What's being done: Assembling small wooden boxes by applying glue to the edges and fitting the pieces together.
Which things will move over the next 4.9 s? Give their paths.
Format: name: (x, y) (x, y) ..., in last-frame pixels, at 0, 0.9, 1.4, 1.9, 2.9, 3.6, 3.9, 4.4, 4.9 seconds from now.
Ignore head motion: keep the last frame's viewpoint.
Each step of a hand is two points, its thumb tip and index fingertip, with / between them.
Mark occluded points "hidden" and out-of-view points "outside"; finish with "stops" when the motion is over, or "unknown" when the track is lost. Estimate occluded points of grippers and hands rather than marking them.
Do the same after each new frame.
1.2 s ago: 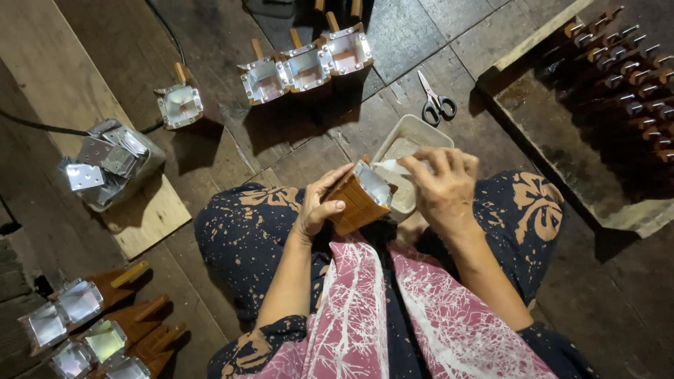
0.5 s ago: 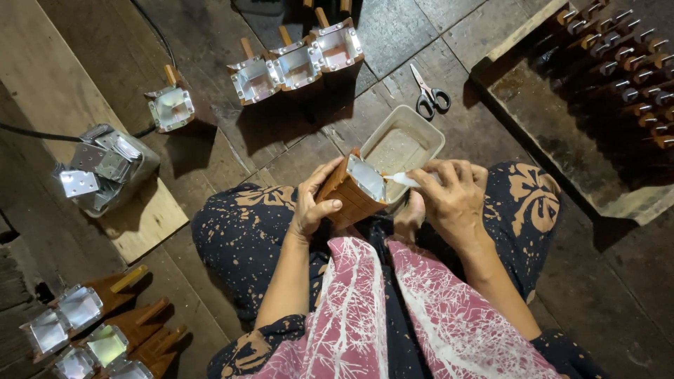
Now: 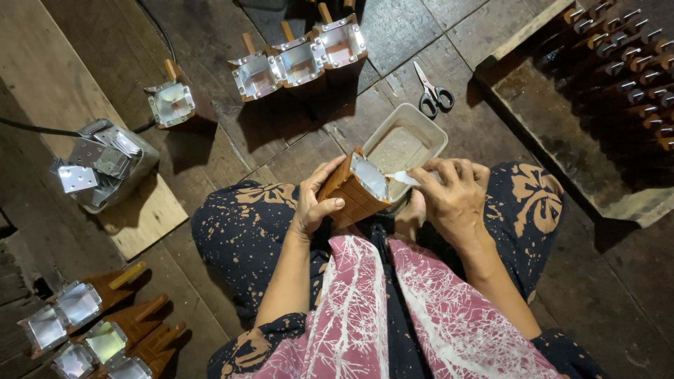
small white glue bottle: (406, 178) (406, 178) (407, 176) (407, 176) (398, 169) (385, 166) (373, 164) stops
left hand: (344, 206)/(346, 157) (346, 206)/(345, 155) (354, 215)/(348, 160) (352, 212)/(348, 158) (342, 192)/(359, 181) (327, 187)/(335, 185) (330, 186)/(332, 191) (328, 188)/(332, 194) (326, 190)/(333, 190)
right hand: (414, 178)/(411, 171) (413, 178)/(411, 170) (411, 178)/(410, 170) (412, 177)/(413, 170) (405, 167)/(406, 161) (389, 161)/(386, 153) (377, 161)/(375, 153) (382, 159)/(372, 153) (383, 160)/(373, 154)

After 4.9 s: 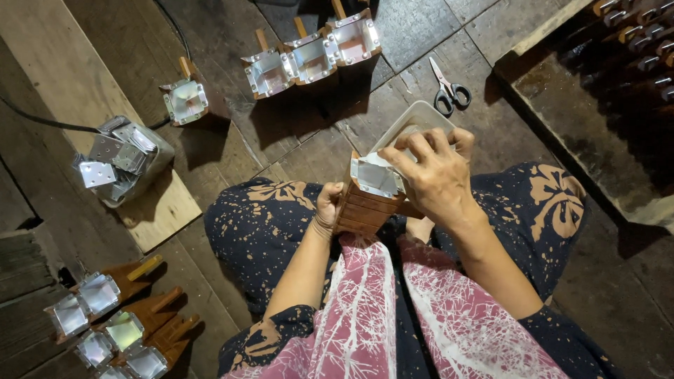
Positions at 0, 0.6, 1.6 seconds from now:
wooden box with metal-lined end: (370, 196) (359, 173) (364, 176)
small white glue bottle: (382, 161) (421, 164) (430, 163)
left hand: (338, 187)/(344, 186) (357, 202)/(337, 151) (359, 201)/(338, 161)
right hand: (396, 158)/(386, 152) (425, 169)/(422, 157) (435, 170)/(431, 158)

